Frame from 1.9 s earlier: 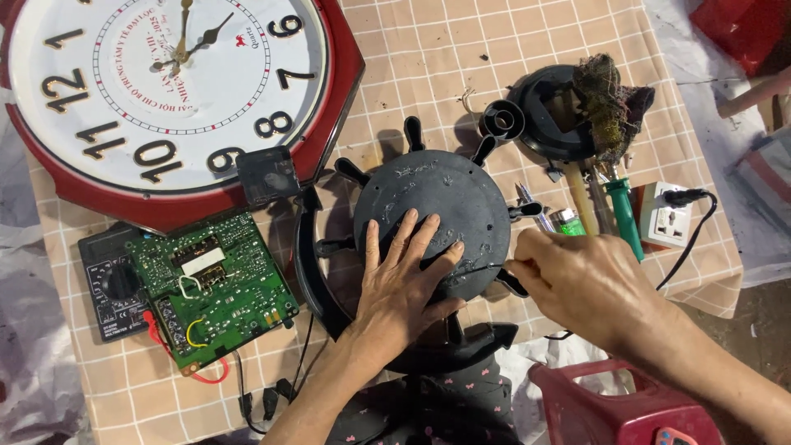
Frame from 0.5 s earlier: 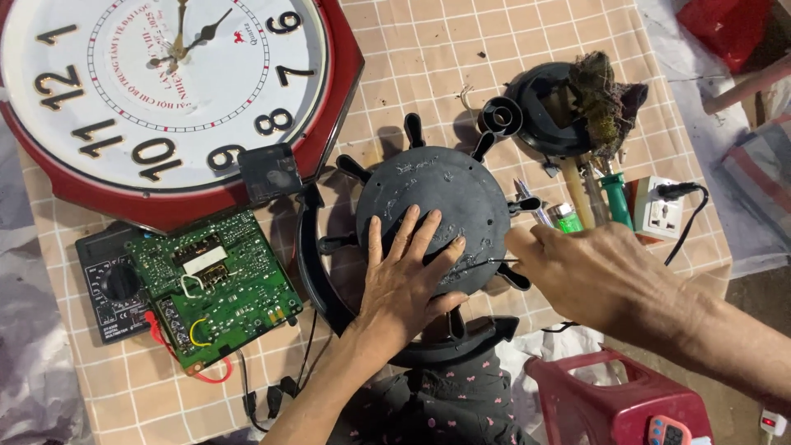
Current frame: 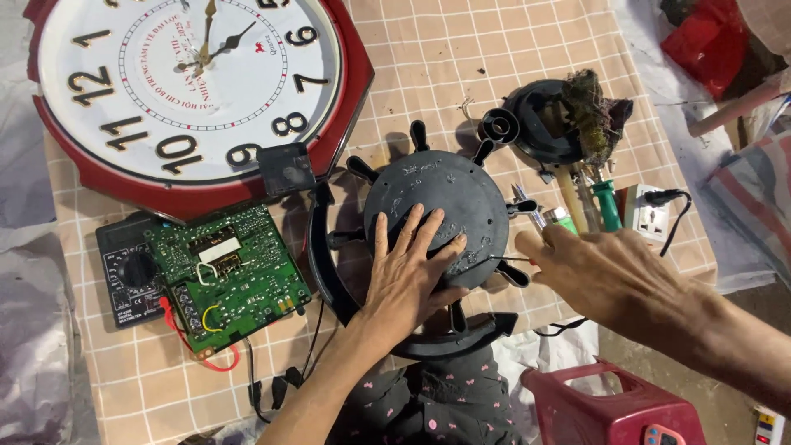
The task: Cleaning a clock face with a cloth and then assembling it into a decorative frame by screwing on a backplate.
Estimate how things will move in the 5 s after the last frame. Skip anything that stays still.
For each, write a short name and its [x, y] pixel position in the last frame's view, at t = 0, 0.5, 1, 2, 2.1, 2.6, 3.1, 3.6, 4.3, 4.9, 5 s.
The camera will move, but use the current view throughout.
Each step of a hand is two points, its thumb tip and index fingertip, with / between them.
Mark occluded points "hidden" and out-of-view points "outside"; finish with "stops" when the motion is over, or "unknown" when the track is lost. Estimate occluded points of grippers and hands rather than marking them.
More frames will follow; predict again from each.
small red-handled screwdriver: [526, 260] [521, 258] [552, 264] [513, 224] [516, 227] [528, 238] [540, 249] stops
tiny metal screw: hidden hidden hidden hidden hidden [503, 242] [579, 261] [578, 266] [567, 271] [558, 265] [542, 261]
left hand: [471, 287]/[463, 237] [468, 277]/[462, 236] [473, 285]/[468, 235] [472, 295]/[474, 235] [471, 294]/[474, 235] [474, 293]/[477, 235] [477, 291]/[480, 233] [482, 289]/[485, 233] [474, 292]/[480, 237] [490, 285]/[478, 234] [492, 282]/[478, 235]
right hand: [546, 263]/[538, 251] [538, 252]/[557, 270] [569, 267]/[599, 282] [526, 241]/[531, 223] [533, 237]/[537, 223] [503, 246]/[501, 240] [585, 259]/[582, 266] [581, 269]/[582, 270] [565, 276]/[571, 272] [562, 271]/[562, 265] [542, 267]/[546, 260]

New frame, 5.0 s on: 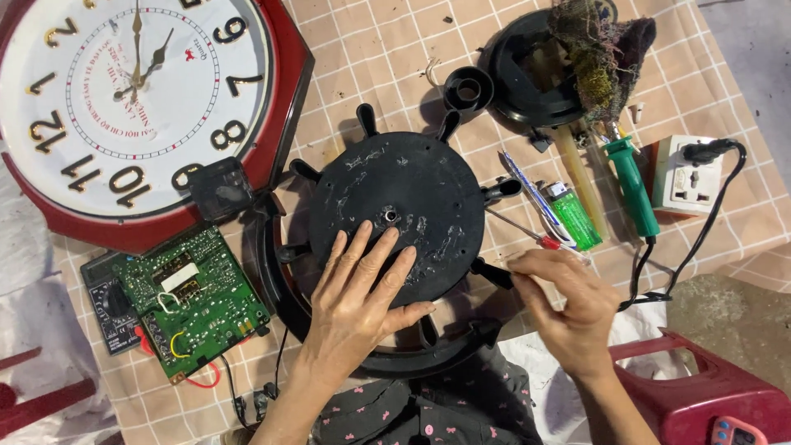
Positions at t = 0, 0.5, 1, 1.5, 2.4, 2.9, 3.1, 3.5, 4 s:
tiny metal screw: [510, 268] [474, 257] [473, 263] [476, 262] [533, 253] [526, 252] [524, 251] [518, 251] [511, 247]
right hand: [513, 275]/[514, 268] [473, 255]/[473, 262] [479, 254]/[479, 269] [474, 258]/[470, 271] [540, 253]/[544, 251] [529, 257]/[535, 252] [528, 255]/[532, 251] [523, 256]/[531, 253] [515, 253]/[521, 250]

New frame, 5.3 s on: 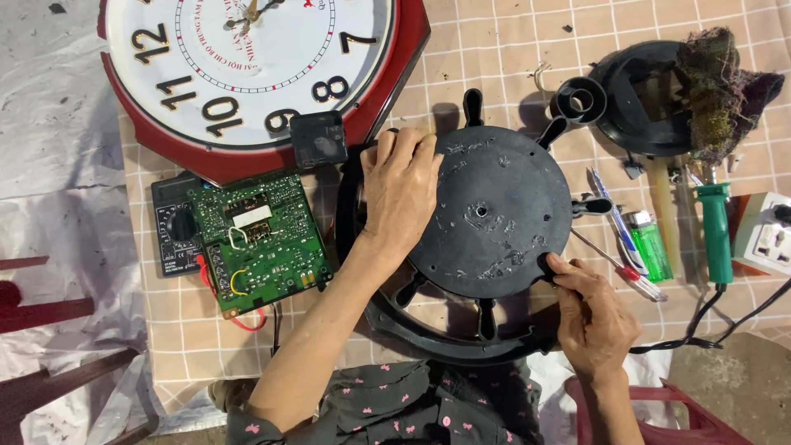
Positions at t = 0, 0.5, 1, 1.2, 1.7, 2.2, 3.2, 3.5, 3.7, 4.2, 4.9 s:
tiny metal screw: hidden hidden hidden hidden [598, 275] [545, 260] [532, 254] stops
left hand: [438, 161]/[431, 144] [438, 158]/[434, 135] [428, 148]/[454, 119] [548, 244]/[548, 199] [524, 252]/[544, 212] [521, 250]/[539, 208] [520, 249]/[535, 209] [520, 248]/[535, 210] [519, 250]/[533, 210] [525, 281]/[538, 211] [524, 284]/[537, 208]
right hand: [564, 281]/[560, 280] [562, 281]/[560, 279] [564, 285]/[562, 286] [562, 283]/[560, 282] [615, 278]/[608, 278] [549, 263]/[554, 260] [533, 258]/[536, 260] [532, 260]/[535, 262] [533, 260]/[538, 265] [540, 257]/[542, 255] [538, 256]/[541, 263]

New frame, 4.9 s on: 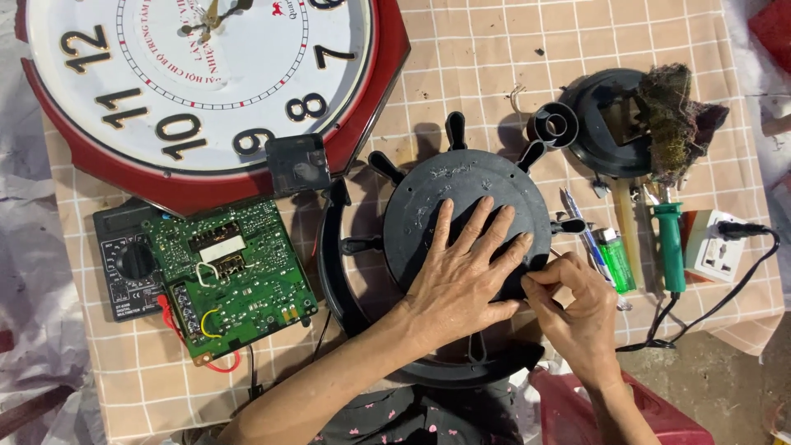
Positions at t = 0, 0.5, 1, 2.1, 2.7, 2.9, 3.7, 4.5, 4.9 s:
small red-handled screwdriver: [587, 276] [587, 276] [587, 276] [587, 276] [587, 276] [587, 276] [616, 287] [606, 309] [602, 306]
left hand: [515, 307]/[528, 235] [528, 320]/[531, 236] [516, 313]/[529, 241] [519, 312]/[529, 243] [510, 315]/[527, 247] [518, 317]/[530, 247] [516, 320]/[528, 252] [490, 306]/[528, 251] [527, 329]/[530, 251]
right hand: [528, 280]/[532, 287] [527, 274]/[533, 287] [536, 276]/[535, 280] [520, 293]/[527, 287] [522, 286]/[527, 292] [555, 299]/[550, 295] [640, 303]/[634, 288] [619, 315]/[612, 316] [611, 310]/[607, 312]

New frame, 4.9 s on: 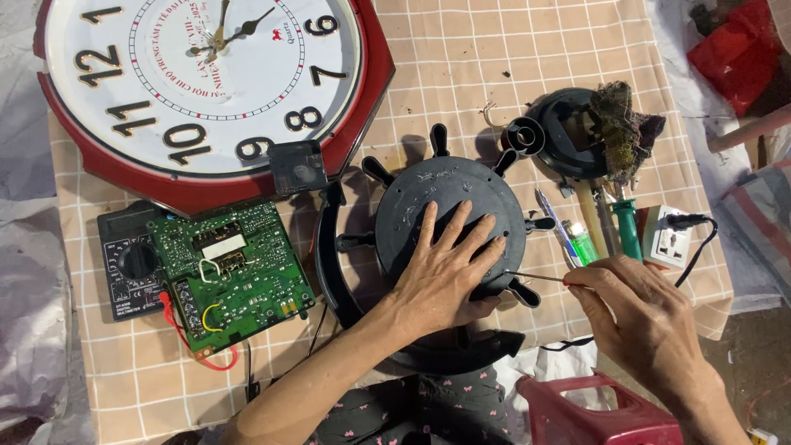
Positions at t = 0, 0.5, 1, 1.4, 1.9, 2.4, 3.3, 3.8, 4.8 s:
small red-handled screwdriver: [566, 281] [540, 272] [546, 274] [550, 269] [558, 274] [533, 277] [531, 275] [544, 280] [551, 290]
left hand: [504, 307]/[503, 237] [496, 304]/[502, 242] [495, 304]/[503, 242] [493, 304]/[499, 242] [494, 302]/[502, 242] [498, 300]/[502, 243] [505, 312]/[505, 239] [523, 276]/[519, 267] [534, 281]/[526, 276]
right hand: [573, 280]/[569, 282] [542, 273]/[564, 280] [563, 263]/[557, 259] [554, 269]/[558, 246] [554, 272]/[574, 251] [553, 255]/[545, 274] [560, 268]/[548, 265] [532, 276]/[555, 256] [538, 263]/[569, 272]

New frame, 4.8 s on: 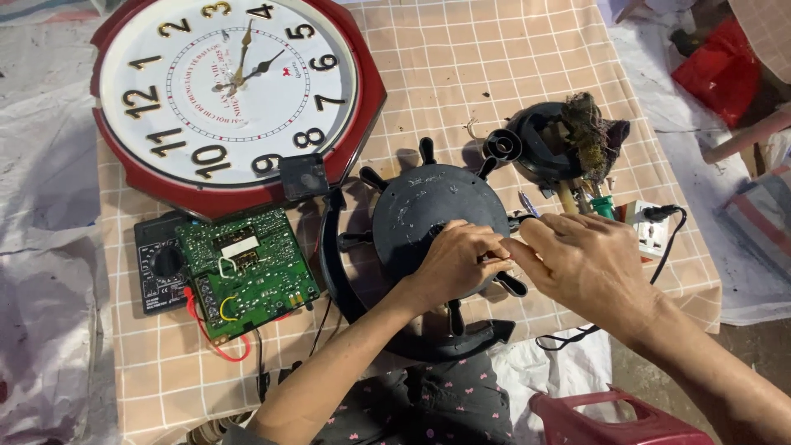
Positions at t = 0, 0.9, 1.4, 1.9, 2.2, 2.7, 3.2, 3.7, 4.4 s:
black ship-wheel clock frame with round backplate: [439, 230] [439, 230] [439, 230] [439, 230] [439, 230] [439, 230] [439, 230] [441, 234] [452, 217]
small red-handled screwdriver: [507, 252] [515, 258] [522, 262] [517, 259] [517, 263] [612, 262] [574, 332] hidden hidden
left hand: [512, 266]/[504, 262] [506, 268]/[499, 266] [505, 266]/[503, 268] [507, 269]/[504, 265] [493, 246]/[503, 246] [381, 242]/[378, 223] [344, 269]/[333, 245] [356, 262]/[337, 237] [378, 281]/[360, 288]
right hand: [502, 237]/[528, 242] [536, 253]/[537, 252] [545, 244]/[551, 260] [545, 275]/[529, 224] [525, 260]/[560, 272] [665, 261]/[669, 275] [577, 300]/[568, 298] [516, 301]/[526, 280] [538, 255]/[543, 234]

